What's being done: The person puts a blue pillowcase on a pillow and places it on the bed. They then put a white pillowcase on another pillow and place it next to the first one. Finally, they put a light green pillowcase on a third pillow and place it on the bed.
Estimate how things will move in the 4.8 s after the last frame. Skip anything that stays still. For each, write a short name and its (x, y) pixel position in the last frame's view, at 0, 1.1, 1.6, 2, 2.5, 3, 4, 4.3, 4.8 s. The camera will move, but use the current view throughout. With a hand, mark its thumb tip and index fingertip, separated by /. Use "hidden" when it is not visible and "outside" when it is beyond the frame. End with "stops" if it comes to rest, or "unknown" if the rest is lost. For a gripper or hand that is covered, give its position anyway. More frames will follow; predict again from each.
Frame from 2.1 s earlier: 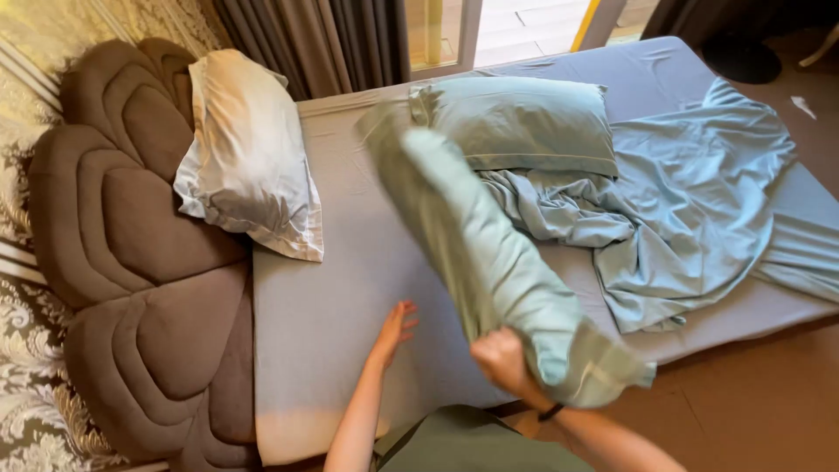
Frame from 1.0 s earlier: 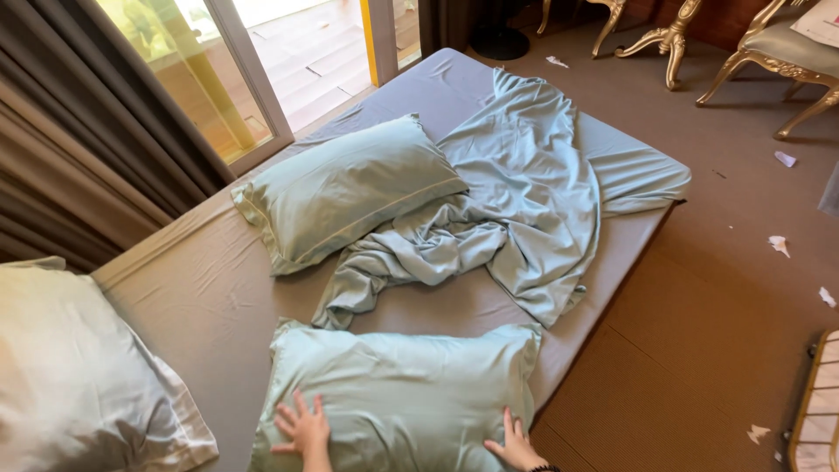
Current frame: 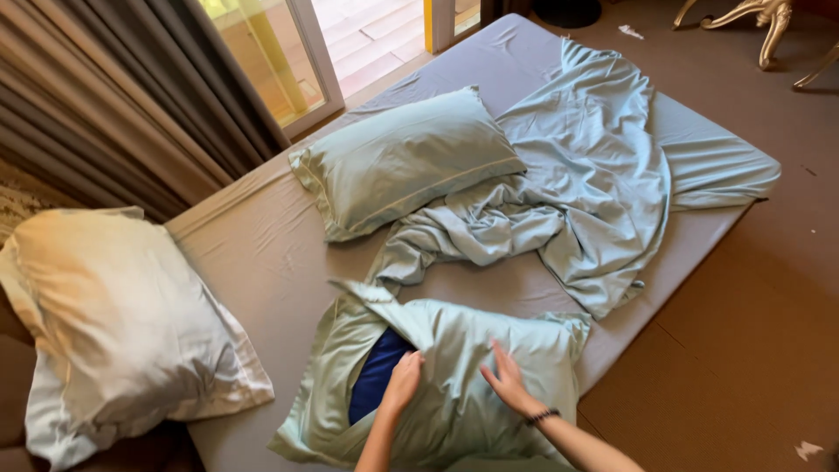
light green pillowcase: (446, 387) (503, 415) (496, 426) (499, 438) (504, 423) (509, 433) (520, 436) (521, 425) (554, 411)
blue pillow with white logo: (380, 374) (482, 388) (499, 386) (508, 408) (516, 392) (487, 392) (478, 389) (474, 379) (502, 336)
left hand: (418, 356)/(424, 357) (473, 374)/(461, 348) (489, 369)/(485, 354) (498, 361)/(489, 349) (501, 375)/(502, 347) (475, 332)/(479, 327) (408, 440)/(385, 416) (400, 427)/(388, 435) (432, 396)/(427, 382)
right hand: (482, 368)/(494, 339) (521, 352)/(516, 348) (510, 382)/(517, 339) (524, 377)/(513, 332) (537, 350)/(521, 330) (519, 367)/(520, 345) (529, 360)/(534, 354) (539, 342)/(543, 332) (458, 428)/(453, 390)

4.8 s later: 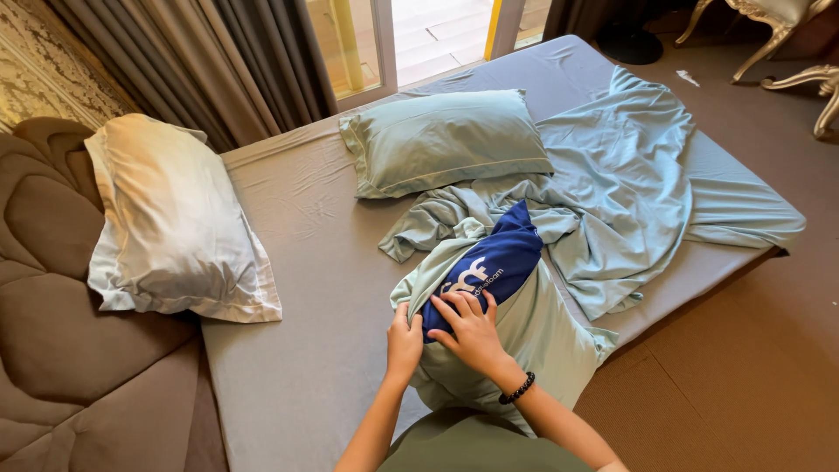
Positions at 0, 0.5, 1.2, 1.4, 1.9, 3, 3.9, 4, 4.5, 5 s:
light green pillowcase: (518, 338) (523, 336) (538, 337) (537, 335) (525, 346) (521, 353) (524, 332) (523, 330) (514, 329) (501, 328)
blue pillow with white logo: (488, 269) (468, 269) (486, 252) (485, 257) (479, 264) (456, 339) (455, 254) (446, 250) (432, 241) (405, 256)
left hand: (416, 312)/(415, 301) (389, 319)/(374, 318) (469, 357)/(459, 333) (452, 365)/(459, 353) (420, 326)/(420, 310) (430, 320)/(449, 303) (461, 262)/(450, 232) (459, 287)/(443, 248) (433, 279)/(428, 263) (381, 219)/(379, 202)
right hand: (432, 329)/(435, 296) (438, 305)/(443, 301) (473, 281)/(476, 275) (474, 273)/(477, 268) (472, 284)/(475, 278) (536, 267)/(534, 266) (468, 328)/(462, 317) (474, 317)/(469, 308) (446, 319)/(453, 309) (485, 353)/(486, 340)

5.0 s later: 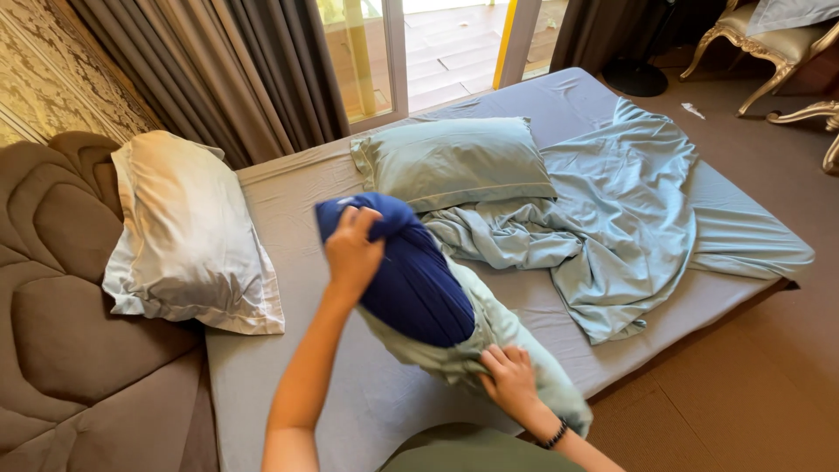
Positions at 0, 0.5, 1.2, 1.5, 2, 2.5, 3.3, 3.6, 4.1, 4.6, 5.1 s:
light green pillowcase: (492, 347) (490, 364) (499, 312) (496, 318) (477, 319) (438, 363) (421, 343) (413, 338) (387, 341) (400, 367) (366, 348)
blue pillow with white logo: (400, 273) (384, 308) (424, 277) (415, 289) (398, 278) (503, 337) (532, 338) (540, 348) (515, 338) (512, 319) (494, 325)
left hand: (379, 236)/(377, 219) (377, 297)/(333, 256) (425, 289)/(410, 279) (401, 291)/(396, 279) (419, 305)/(398, 278) (431, 292)/(422, 283) (425, 294)/(415, 291) (408, 289)/(403, 293) (357, 302)/(348, 299) (346, 345)/(341, 351) (328, 335)/(326, 340)
right hand: (477, 373)/(478, 360) (485, 321)/(484, 304) (449, 362)/(452, 331) (474, 375)/(477, 359) (486, 328)/(483, 321) (499, 326)/(496, 286) (501, 320)/(506, 290) (502, 325)/(510, 322) (596, 310)/(613, 309) (550, 292)/(565, 274) (451, 348)/(455, 305)

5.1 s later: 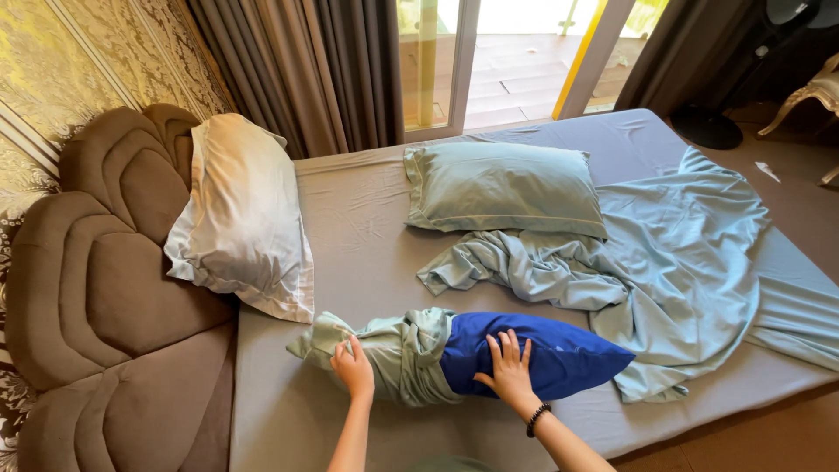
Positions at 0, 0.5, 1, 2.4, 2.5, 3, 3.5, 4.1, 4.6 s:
light green pillowcase: (391, 354) (379, 336) (393, 342) (403, 344) (398, 345) (335, 308) (294, 360) (439, 363) (542, 353)
blue pillow with white logo: (524, 357) (571, 383) (577, 401) (561, 421) (558, 421) (522, 389) (523, 369) (569, 285) (471, 348)
left hand: (356, 334)/(352, 338) (272, 251)/(266, 259) (283, 311)/(282, 298) (347, 269)/(343, 272) (345, 258)/(339, 264) (266, 215)/(264, 228) (198, 272)/(201, 292) (467, 343)/(477, 347) (286, 377)/(331, 363)
right hand: (475, 371)/(488, 328) (515, 370)/(540, 362) (536, 372)/(541, 370) (507, 409)/(535, 407) (516, 411)/(542, 409) (556, 418)/(580, 416) (598, 375)/(595, 370) (625, 304)/(635, 320) (473, 363)/(490, 358)

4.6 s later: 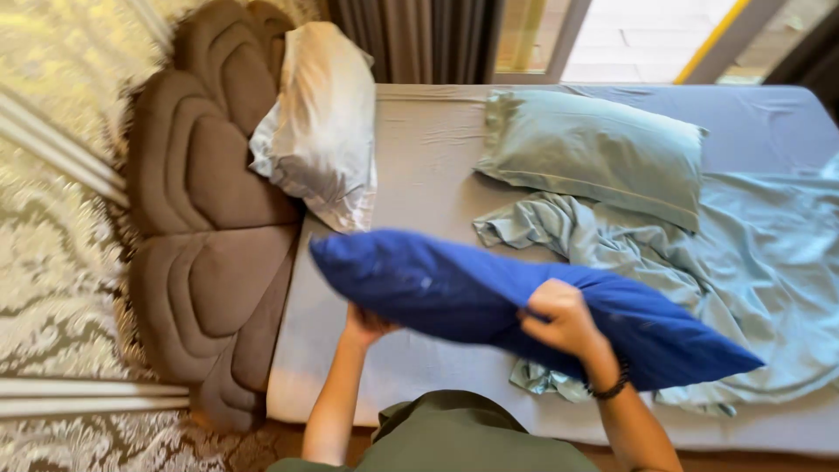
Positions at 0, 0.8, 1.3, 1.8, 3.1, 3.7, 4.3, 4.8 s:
blue pillow with white logo: (518, 308) (406, 304) (406, 312) (409, 282) (352, 293) stops
pillow in white pillowcase: (321, 125) (321, 125) (321, 125) (321, 125) (445, 252) (450, 265) (462, 276) (496, 277)
left hand: (341, 286)/(381, 286) (296, 384)/(313, 399) (423, 295)/(416, 272) (299, 278)/(291, 285) (470, 351)/(478, 339) (391, 250)/(374, 262) (433, 325)/(427, 331) (470, 304)/(464, 293)
right hand: (521, 319)/(540, 319) (475, 414)/(457, 396) (423, 299)/(423, 277) (456, 286)/(472, 264) (527, 273)/(499, 281) (484, 354)/(488, 332) (428, 280)/(454, 245) (511, 260)/(515, 256)

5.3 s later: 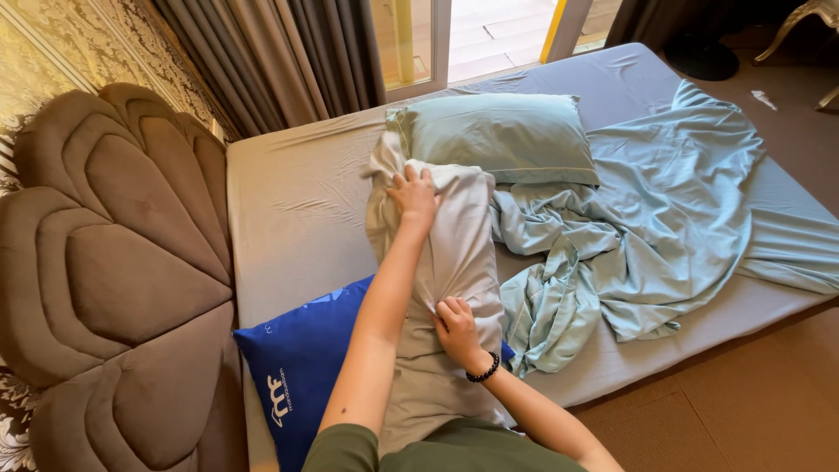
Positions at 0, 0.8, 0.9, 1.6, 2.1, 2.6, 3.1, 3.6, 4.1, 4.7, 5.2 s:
pillow in white pillowcase: (439, 288) (440, 298) (443, 285) (508, 318) (499, 308) (504, 312) (502, 310) (508, 324) (507, 333) (510, 332) (504, 338)
left hand: (443, 197)/(429, 171) (380, 268)/(373, 258) (365, 257)/(358, 247) (431, 304)/(403, 290) (469, 328)/(472, 306) (442, 318)/(421, 291) (431, 298)/(419, 277) (422, 297)/(426, 295) (380, 368)/(369, 345) (432, 317)/(434, 306) (379, 390)/(367, 382)
right hand: (434, 313)/(441, 314) (516, 228)/(503, 227) (532, 210)/(517, 217) (465, 291)/(479, 300) (448, 304)/(463, 260) (462, 288)/(461, 278) (450, 305)/(458, 271) (451, 305)/(449, 295) (451, 308)/(453, 304) (443, 337)/(448, 296) (451, 317)/(452, 299)

